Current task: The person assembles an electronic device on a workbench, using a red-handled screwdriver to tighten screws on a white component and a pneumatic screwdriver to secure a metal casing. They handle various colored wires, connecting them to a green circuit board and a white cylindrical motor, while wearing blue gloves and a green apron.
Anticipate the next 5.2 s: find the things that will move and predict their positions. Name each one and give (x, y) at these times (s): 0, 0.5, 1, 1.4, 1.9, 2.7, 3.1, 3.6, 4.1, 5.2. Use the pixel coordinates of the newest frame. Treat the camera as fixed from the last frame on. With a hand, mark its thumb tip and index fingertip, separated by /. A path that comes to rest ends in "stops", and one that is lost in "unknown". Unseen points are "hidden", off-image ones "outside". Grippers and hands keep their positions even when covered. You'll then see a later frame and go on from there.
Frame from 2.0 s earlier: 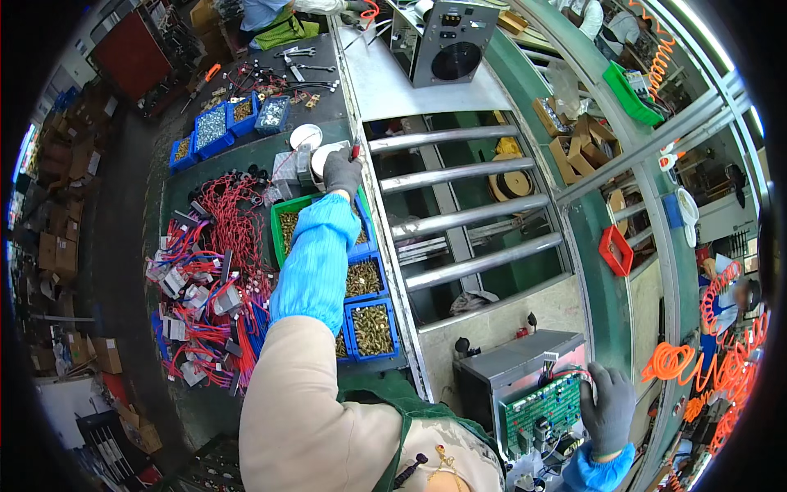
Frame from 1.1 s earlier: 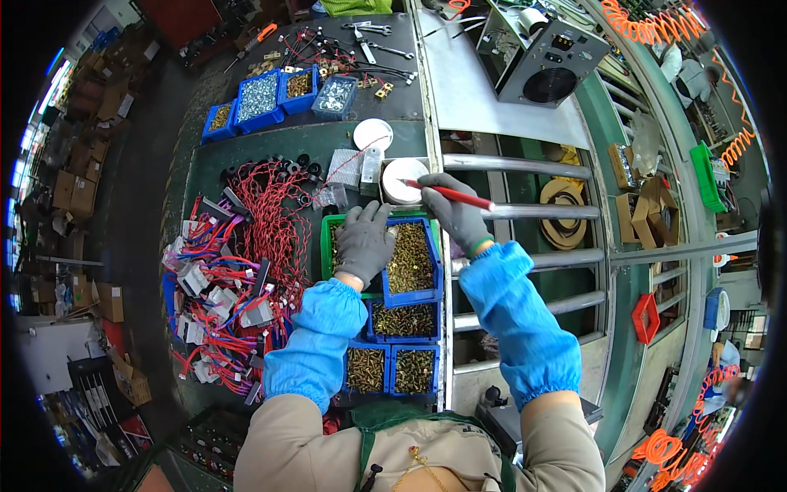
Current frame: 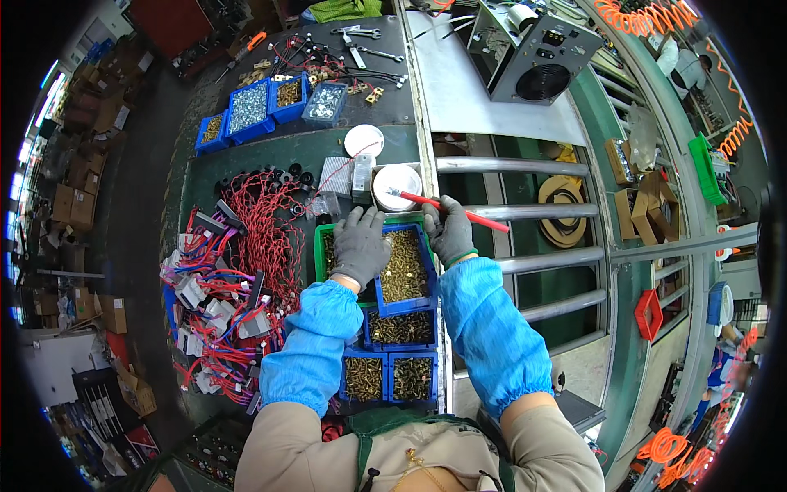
red-handled brush: (448, 209) (610, 233) hidden outside outside outside outside outside outside outside
metal chassis with green circuit board: (580, 418) (580, 418) (580, 418) outside (536, 491) (533, 480) stops
small thin insulating sheet: hidden hidden hidden hidden hidden hidden hidden hidden (325, 311) (493, 491)
left hand: (386, 240)/(380, 213) (430, 301)/(434, 278) (520, 397)/(527, 388) (534, 427)/(542, 412) (535, 424)/(550, 411) (535, 426)/(543, 413) (474, 428)/(480, 414) (325, 318)/(323, 299) (325, 313)/(317, 299) outside
right hand: (447, 198)/(435, 200) (626, 227)/(607, 225) unknown

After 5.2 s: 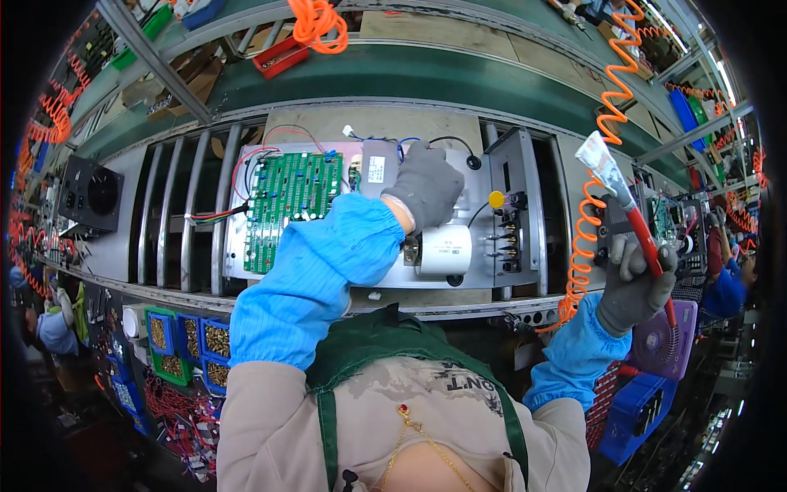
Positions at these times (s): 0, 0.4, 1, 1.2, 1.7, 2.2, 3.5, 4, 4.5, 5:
red-handled brush: (637, 221) (623, 219) (605, 211) (599, 211) (594, 217) (572, 193) (135, 308) (117, 297) (144, 289) (123, 302)
small thin insulating sheet: (351, 279) (456, 204) (448, 209) (447, 209) (448, 210) hidden hidden hidden hidden hidden
black module with red and blue wires and white block: hidden hidden hidden hidden hidden hidden (184, 432) outside (162, 420) (160, 391)
left hand: (445, 204)/(447, 191) (434, 212)/(434, 200) (419, 218)/(430, 219) (422, 214)/(430, 212) (425, 212)/(427, 212) (432, 196)/(443, 177) (186, 435)/(181, 440) outside (163, 415)/(160, 414) (163, 391)/(160, 387)
right hand: (673, 282)/(667, 246) (659, 263)/(648, 232) (642, 252)/(628, 220) (639, 252)/(624, 221) (635, 260)/(619, 229) (617, 244)/(598, 208) (132, 303)/(134, 304) (114, 303)/(118, 303) (138, 291)/(140, 294) (114, 284)/(118, 297)

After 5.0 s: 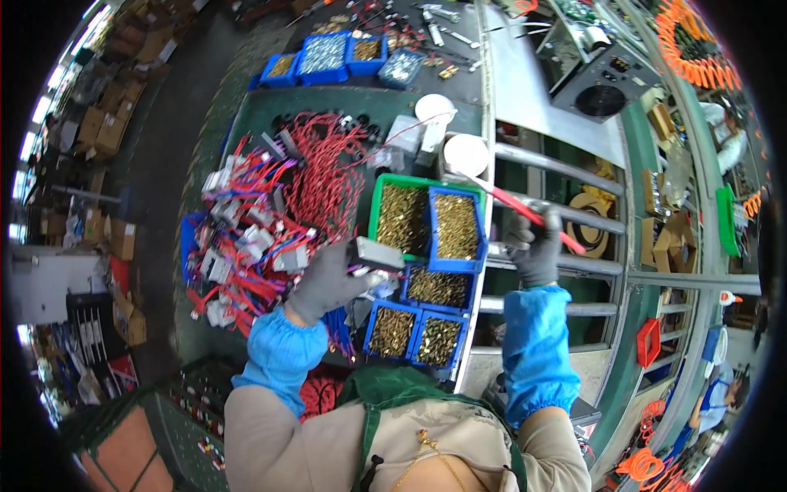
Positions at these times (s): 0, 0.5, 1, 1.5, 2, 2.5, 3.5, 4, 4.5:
red-handled brush: (524, 210) (497, 269) (512, 270) (507, 290) (519, 292) (515, 296) (565, 171) (510, 162) (510, 162)
black module with red and blue wires and white block: (376, 256) (390, 276) (392, 279) (385, 279) (393, 282) (390, 288) (376, 279) (361, 279) (350, 274)
left hand: (384, 278)/(383, 254) (387, 293)/(383, 266) (383, 290)/(383, 269) (381, 288)/(382, 270) (388, 292)/(388, 272) (385, 296)/(384, 276) (377, 295)/(371, 267) (370, 291)/(360, 266) (355, 296)/(346, 267)
right hand: (555, 210)/(535, 206) (512, 253)/(493, 257) (505, 258)/(495, 259) (495, 278)/(481, 279) (499, 279)/(491, 279) (502, 284)/(493, 284) (524, 179)/(525, 172) (478, 230)/(471, 222) (382, 334)/(391, 323)

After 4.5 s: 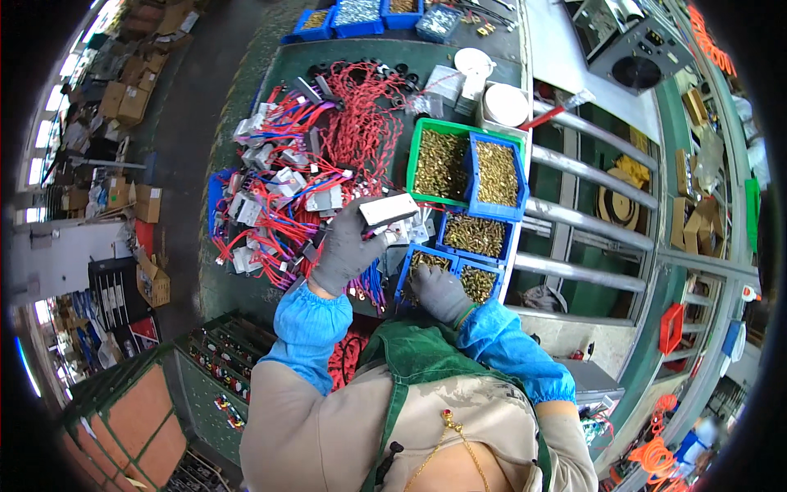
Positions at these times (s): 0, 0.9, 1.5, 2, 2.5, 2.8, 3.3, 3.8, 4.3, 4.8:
black module with red and blue wires and white block: (389, 212) (387, 243) (402, 294) (408, 274) (578, 469) outside outside outside outside outside
small brass screws: hidden hidden (504, 288) (552, 390) outside outside outside outside hidden hidden
left hand: (392, 235)/(384, 204) (356, 246)/(366, 231) (383, 268)/(391, 274) (384, 262)/(402, 237) (586, 459)/(605, 454) outside outside outside outside outside
right hand: (414, 284)/(424, 273) (431, 285)/(432, 281) (518, 290)/(508, 278) (556, 396)/(561, 377) outside outside outside outside outside outside

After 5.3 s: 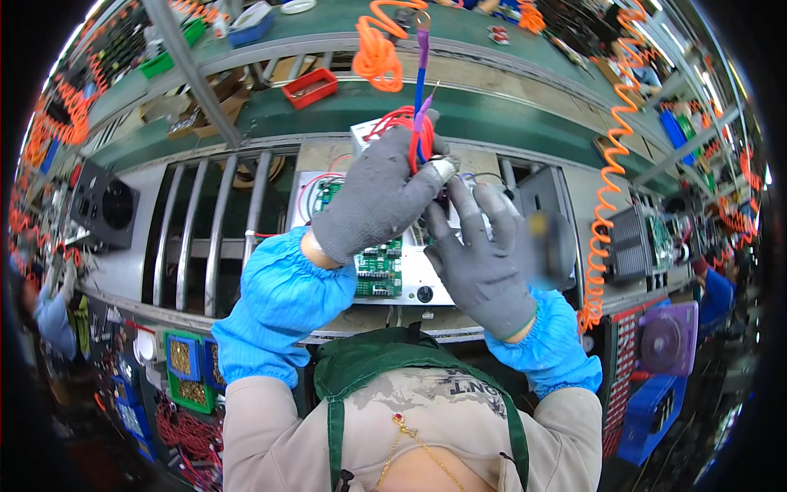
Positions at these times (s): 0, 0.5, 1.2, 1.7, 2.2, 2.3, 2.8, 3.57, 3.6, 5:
black module with red and blue wires and white block: (430, 178) (454, 160) (494, 129) (509, 174) (494, 209) (495, 209) (494, 210) (492, 222) stops
pneumatic screwdriver: hidden (555, 337) (538, 333) (653, 276) (629, 182) (625, 172) (604, 164) (570, 166) stops
left hand: (441, 162)/(431, 131) (432, 133)/(436, 109) (475, 116)/(472, 97) (502, 168)/(501, 142) (489, 204)/(494, 188) (491, 206)/(496, 191) (488, 207)/(498, 190) (486, 226)/(491, 211) stops
right hand: (449, 246)/(440, 212) (503, 357)/(507, 351) (522, 338)/(530, 331) (681, 282)/(689, 248) (601, 171)/(612, 141) (586, 166)/(596, 136) (556, 168)/(564, 139) (530, 188)/(534, 158) stops

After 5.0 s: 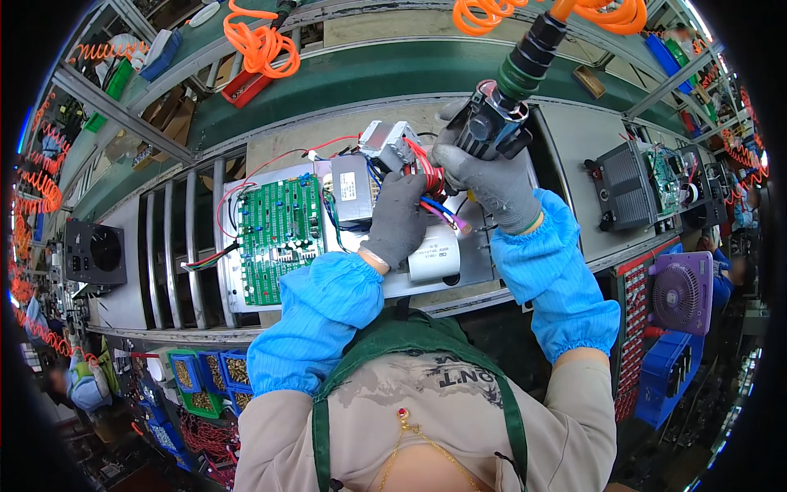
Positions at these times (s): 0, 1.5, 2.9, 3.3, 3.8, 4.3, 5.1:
black module with red and blue wires and white block: (432, 192) (432, 193) (430, 196) (432, 194) (431, 200) (432, 198) (383, 204)
pneumatic screwdriver: (497, 113) (468, 104) (461, 120) (476, 109) (460, 125) (476, 115) (469, 114)
left hand: (425, 205)/(432, 185) (415, 198)/(422, 181) (416, 196)/(420, 177) (418, 197)/(422, 178) (418, 201)/(421, 184) (423, 201)/(427, 182) (409, 266)/(407, 242)
right hand: (441, 154)/(446, 114) (425, 148)/(433, 109) (422, 153)/(430, 104) (430, 155)/(434, 119) (422, 167)/(422, 131) (429, 161)/(431, 124) (401, 158)/(412, 109)

